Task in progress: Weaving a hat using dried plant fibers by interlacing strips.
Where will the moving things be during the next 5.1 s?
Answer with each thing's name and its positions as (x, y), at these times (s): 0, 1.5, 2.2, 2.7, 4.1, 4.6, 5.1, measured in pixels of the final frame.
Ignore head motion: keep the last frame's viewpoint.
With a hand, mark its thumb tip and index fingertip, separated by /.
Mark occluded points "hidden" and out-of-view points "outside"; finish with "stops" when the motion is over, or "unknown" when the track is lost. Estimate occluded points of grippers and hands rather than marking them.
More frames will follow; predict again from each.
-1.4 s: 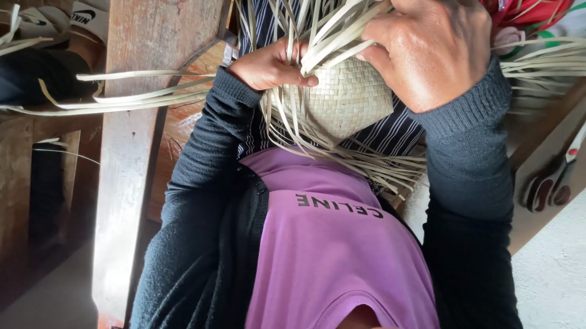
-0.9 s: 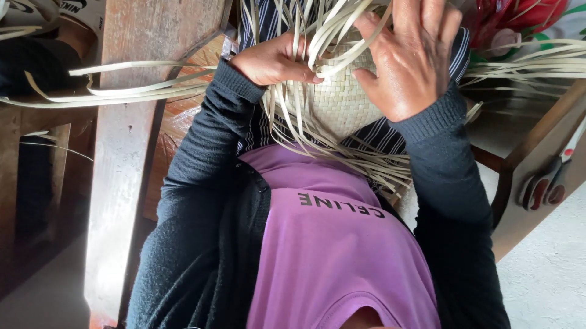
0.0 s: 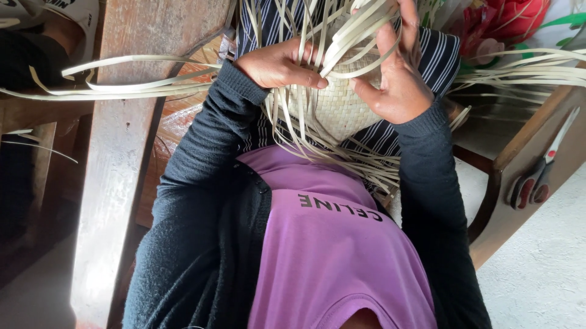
partly woven straw hat with loose strips: (341, 90) (341, 85) (342, 88) (342, 91) (338, 87) (333, 87) (326, 82)
left hand: (328, 88)/(308, 83) (307, 68)/(291, 71) (299, 82)/(276, 99) (310, 84)/(278, 98) (285, 81)/(284, 81) (288, 98)/(289, 98) (285, 101)/(291, 98)
right hand: (356, 78)/(362, 13) (353, 99)/(405, 53) (361, 107)/(386, 78) (358, 111)/(385, 80) (356, 97)/(372, 68) (335, 114)/(344, 101) (296, 107)/(299, 86)

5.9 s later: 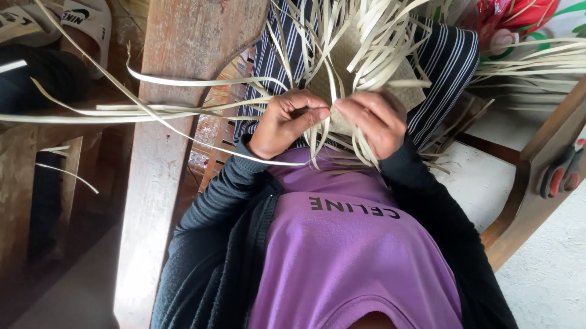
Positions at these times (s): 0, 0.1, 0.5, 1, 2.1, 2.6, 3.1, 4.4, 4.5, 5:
partly woven straw hat with loose strips: (364, 84) (367, 82) (367, 79) (368, 81) (371, 89) (368, 85) (375, 82) (368, 85) (370, 86) (381, 90)
left hand: (333, 112)/(334, 111) (330, 112)/(332, 110) (334, 104)/(337, 107) (330, 102)/(334, 111) (340, 101)/(343, 103) (334, 101)/(339, 102) (330, 92)/(337, 97) (333, 98)/(346, 89) (342, 97)/(347, 91) (350, 91)/(343, 105)
right hand: (347, 108)/(340, 101) (337, 101)/(333, 95) (342, 94)/(344, 87) (328, 115)/(336, 115) (339, 76)/(334, 75) (330, 72)/(337, 76) (348, 118)/(335, 119) (334, 82)/(340, 78) (335, 82)/(344, 81) (360, 114)/(359, 100)

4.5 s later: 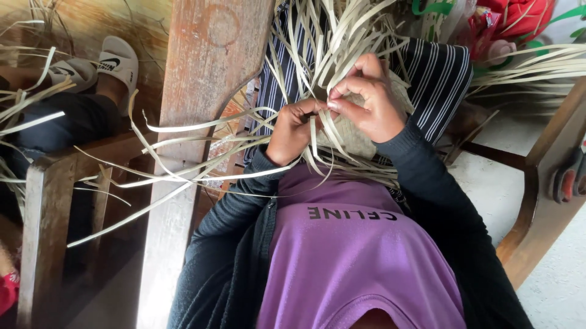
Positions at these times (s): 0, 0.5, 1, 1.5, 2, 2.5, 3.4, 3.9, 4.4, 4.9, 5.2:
partly woven straw hat with loose strips: (359, 105) (367, 108) (376, 97) (388, 103) (371, 103) (380, 101) (360, 82) (376, 92) (380, 91) (414, 107) (401, 108)
left hand: (334, 117)/(338, 111) (340, 111)/(335, 124) (361, 102)/(344, 125) (380, 70)/(363, 106) (348, 94)/(335, 102) (363, 96)/(358, 98) (363, 95)/(363, 88) (370, 86)/(359, 94) (377, 83)/(366, 96) (329, 89)/(313, 88) (301, 98)/(284, 110)
right hand: (327, 104)/(335, 103) (350, 131)/(347, 118) (351, 149)/(335, 133) (328, 151)/(340, 147) (456, 70)/(453, 56) (447, 145)/(464, 165) (364, 95)/(372, 86) (365, 80)/(377, 90) (371, 89)/(378, 87) (326, 165)/(320, 146) (314, 132)/(327, 119)

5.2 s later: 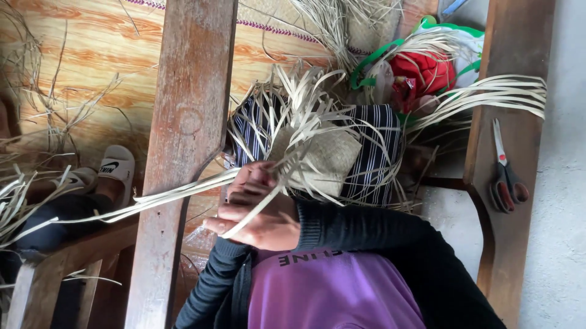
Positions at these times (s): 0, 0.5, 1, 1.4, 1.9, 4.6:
partly woven straw hat with loose strips: (322, 155) (304, 143) (308, 152) (316, 146) (321, 140) (279, 184)
left hand: (243, 161)/(234, 172) (129, 212)/(176, 197) (297, 176)/(297, 172) (293, 154)/(291, 153) (286, 146)/(282, 152) (91, 155)/(107, 148)
right hand: (262, 186)/(270, 174) (287, 150)/(288, 135) (301, 161)/(295, 152) (298, 155)/(297, 148) (301, 148)/(291, 142) (307, 150)/(303, 151)

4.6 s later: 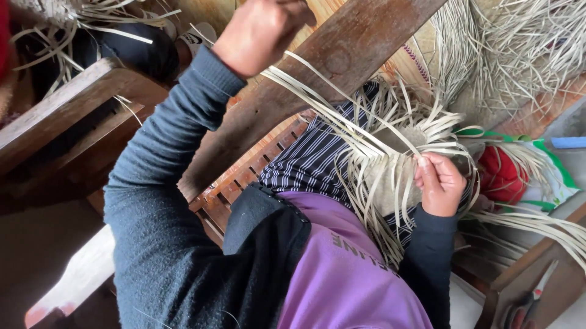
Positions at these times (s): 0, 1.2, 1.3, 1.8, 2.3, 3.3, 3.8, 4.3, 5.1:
partly woven straw hat with loose strips: (396, 166) (413, 164) (412, 165) (421, 168) (421, 158) (436, 148) (430, 153) (431, 157) (427, 158)
left hand: (293, 18)/(307, 24) (382, 153)/(383, 150) (375, 156)/(375, 153) (397, 165)/(393, 170) (412, 167)/(408, 167) (411, 162)/(412, 167) (396, 161)/(395, 163) stops
right hand: (424, 158)/(418, 157) (380, 181)/(399, 178) (380, 184)/(399, 179) (400, 189)/(429, 175) (416, 189)/(429, 173) (424, 158)/(428, 148) (407, 169)/(405, 166) (399, 219)/(400, 208) (391, 177)/(396, 177)

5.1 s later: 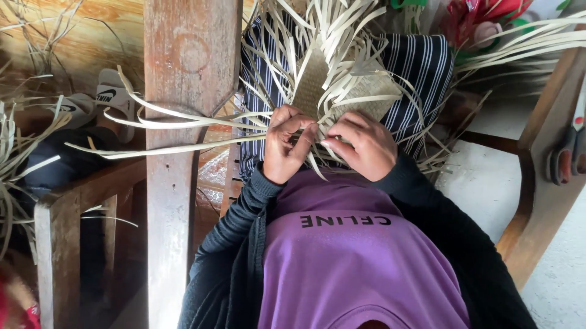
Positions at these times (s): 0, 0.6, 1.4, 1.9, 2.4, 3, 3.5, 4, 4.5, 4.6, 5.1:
partly woven straw hat with loose strips: (346, 93) (343, 88) (332, 97) (330, 103) (334, 105) (327, 109) (316, 108) (322, 114) (329, 115) (328, 113) (321, 114)
left hand: (314, 125)/(316, 128) (315, 126)/(313, 129) (312, 127)/(306, 131) (300, 125)/(302, 135) (308, 131)/(297, 141) (318, 132)/(307, 141) (307, 133)/(301, 142) (299, 130)/(297, 140) (303, 138)/(300, 148) (304, 136)/(298, 145) (310, 135)/(306, 142)
right hand: (325, 139)/(331, 134) (316, 120)/(307, 117) (305, 120)/(302, 115) (307, 168)/(309, 162) (315, 147)/(326, 135) (304, 123)/(297, 112) (297, 125)/(325, 138) (303, 184)/(308, 179) (305, 156)/(322, 159) (306, 153)/(311, 148) (293, 124)/(285, 115)

